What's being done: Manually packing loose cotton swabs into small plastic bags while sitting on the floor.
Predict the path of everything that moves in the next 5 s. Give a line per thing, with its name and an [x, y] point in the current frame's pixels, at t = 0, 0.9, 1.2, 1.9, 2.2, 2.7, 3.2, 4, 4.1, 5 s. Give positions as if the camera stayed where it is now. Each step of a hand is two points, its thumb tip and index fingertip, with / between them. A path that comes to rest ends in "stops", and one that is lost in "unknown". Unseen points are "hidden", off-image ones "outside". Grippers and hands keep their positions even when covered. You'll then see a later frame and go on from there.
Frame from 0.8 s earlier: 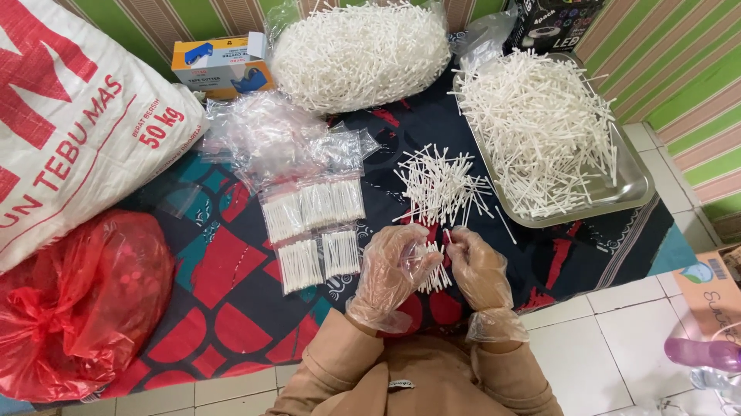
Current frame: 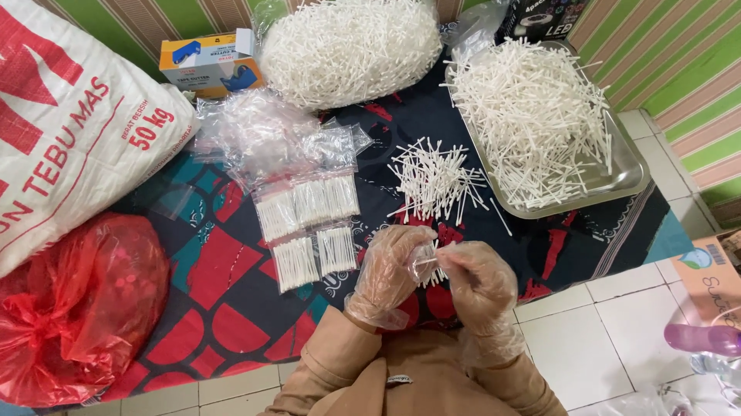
small clear plastic bag: [420, 262] [409, 259] [411, 255] [404, 259] [392, 257] [405, 260] [426, 267] [407, 259] [409, 259] [395, 253]
left hand: [444, 241]/[428, 223] [428, 245]/[413, 218] [439, 256]/[421, 232] [438, 260]/[413, 234] [423, 252]/[400, 229] [433, 256]/[417, 231] [442, 266]/[439, 237] [436, 258]/[417, 231] [440, 261]/[423, 231] [421, 244]/[406, 223]
right hand: [435, 257]/[445, 255] [431, 248]/[434, 248] [459, 239]/[461, 222] [437, 242]/[443, 236] [433, 248]/[439, 251] [461, 235]/[464, 225] [430, 260]/[435, 257] [448, 232]/[448, 214] [460, 235]/[463, 217] [429, 236]/[437, 241]

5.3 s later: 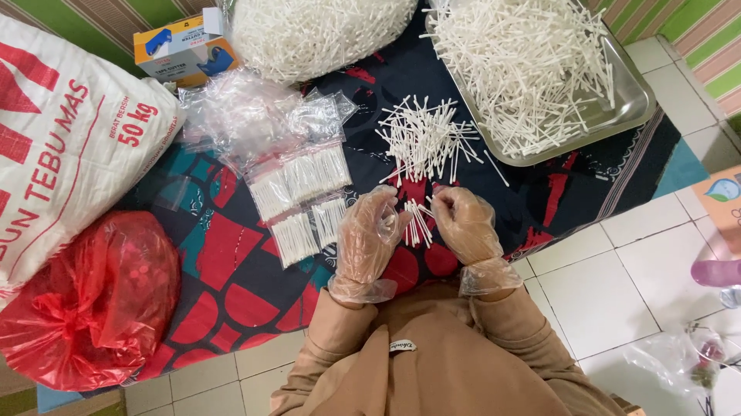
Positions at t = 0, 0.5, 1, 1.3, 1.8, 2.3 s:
small clear plastic bag: [388, 222] [417, 232] [382, 223] [389, 226] [404, 222] [389, 224]
white cotton swab: [431, 201] [424, 223] hidden hidden hidden hidden
left hand: [411, 213]/[393, 192] [434, 228]/[423, 199] [415, 216]/[389, 188] [421, 219]/[396, 190] [441, 227]/[410, 190] [423, 219]/[398, 190]
right hand: [435, 202]/[436, 199] [426, 224]/[430, 215] [431, 203]/[439, 198] [436, 204]/[439, 198] [448, 204]/[457, 199] [423, 207]/[429, 196]

